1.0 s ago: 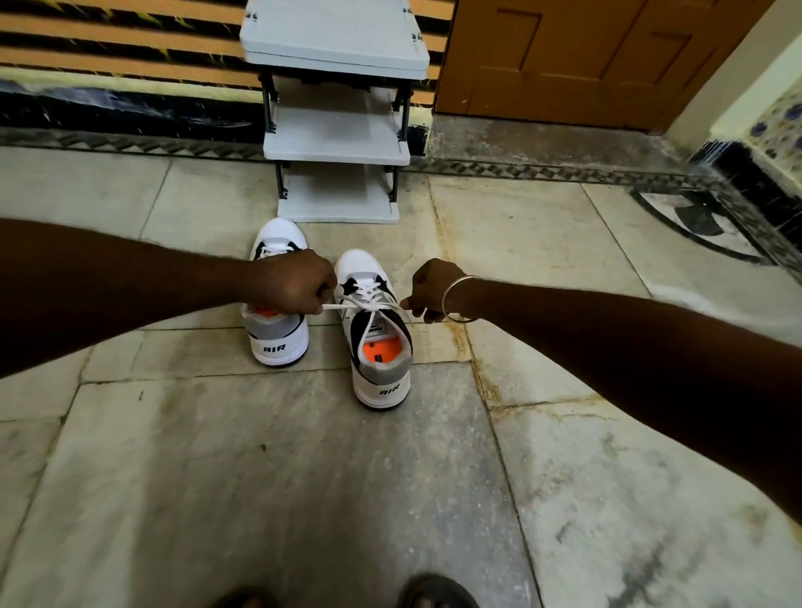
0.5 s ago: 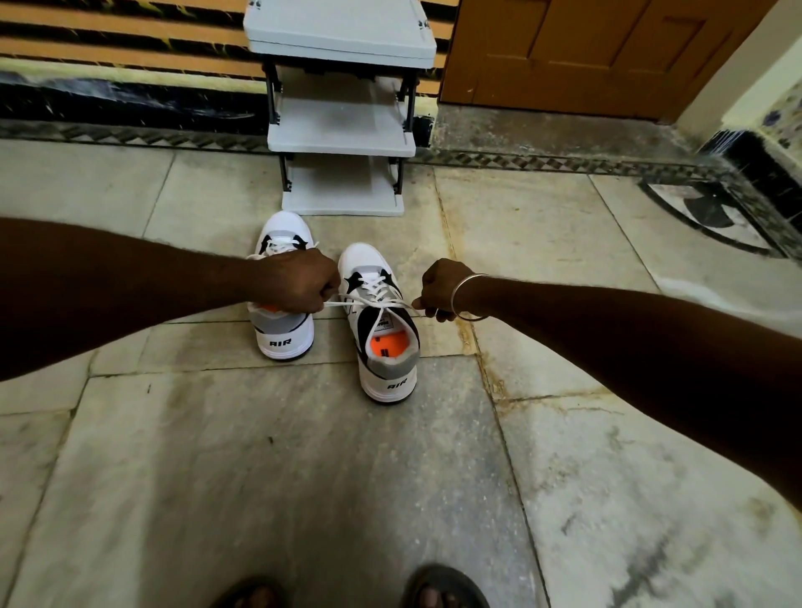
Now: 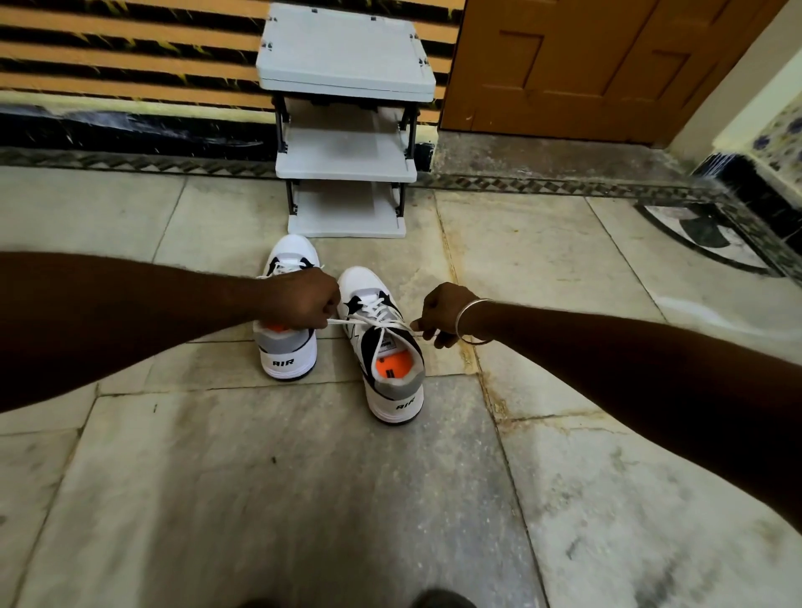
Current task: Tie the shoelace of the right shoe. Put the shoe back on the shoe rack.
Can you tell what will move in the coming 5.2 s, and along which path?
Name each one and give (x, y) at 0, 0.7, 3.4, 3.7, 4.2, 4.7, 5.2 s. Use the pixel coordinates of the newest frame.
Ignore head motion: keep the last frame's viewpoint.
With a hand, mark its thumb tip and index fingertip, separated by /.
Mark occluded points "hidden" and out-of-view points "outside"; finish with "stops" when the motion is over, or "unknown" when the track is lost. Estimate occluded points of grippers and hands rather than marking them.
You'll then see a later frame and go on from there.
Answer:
white sneaker with orange insole (left foot): (288, 311) (290, 306) (316, 274) (321, 265) outside hidden hidden
white sneaker with orange insole (right foot): (383, 343) (375, 336) (375, 286) (376, 278) (426, 54) hidden hidden
left hand: (321, 323)/(319, 317) (290, 353)/(300, 313) (317, 296)/(318, 298) (319, 297)/(318, 297) (292, 59)/(296, 94) unknown
right hand: (413, 328)/(425, 327) (397, 354)/(402, 356) (357, 302)/(377, 309) (374, 302)/(388, 301) (430, 67)/(449, 108) unknown

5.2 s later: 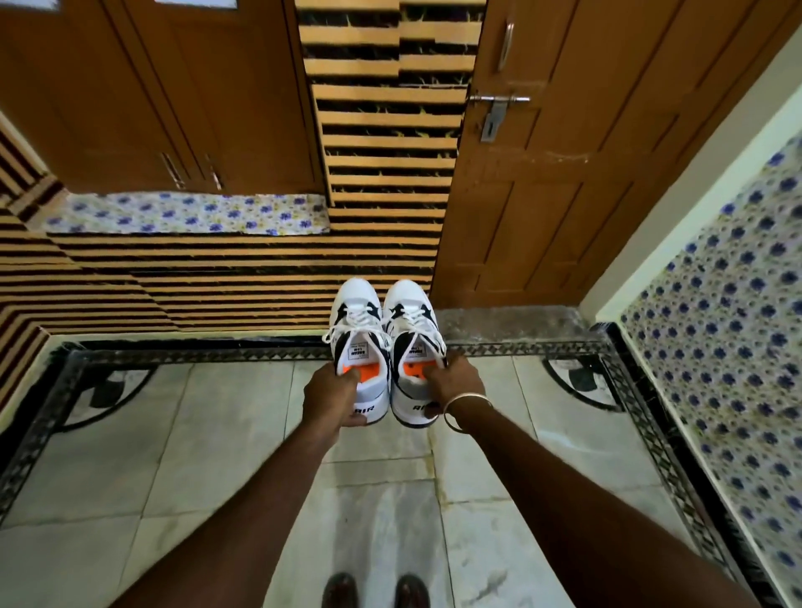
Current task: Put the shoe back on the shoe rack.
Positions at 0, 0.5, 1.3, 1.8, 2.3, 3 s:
white sneaker with orange insole (left foot): (360, 350) (365, 324) (349, 254) (355, 282) (360, 323) (358, 321)
white sneaker with orange insole (right foot): (414, 352) (414, 327) (383, 257) (385, 289) (385, 323) (385, 323)
left hand: (358, 371)/(356, 368) (364, 345)/(360, 341) (347, 269)/(344, 266) (357, 300)/(355, 294) (359, 339)/(358, 336) (358, 337)/(347, 333)
right hand: (418, 369)/(429, 368) (420, 341)/(424, 339) (387, 270)/(392, 269) (388, 303)/(392, 300) (387, 338)/(397, 331) (389, 339)/(401, 334)

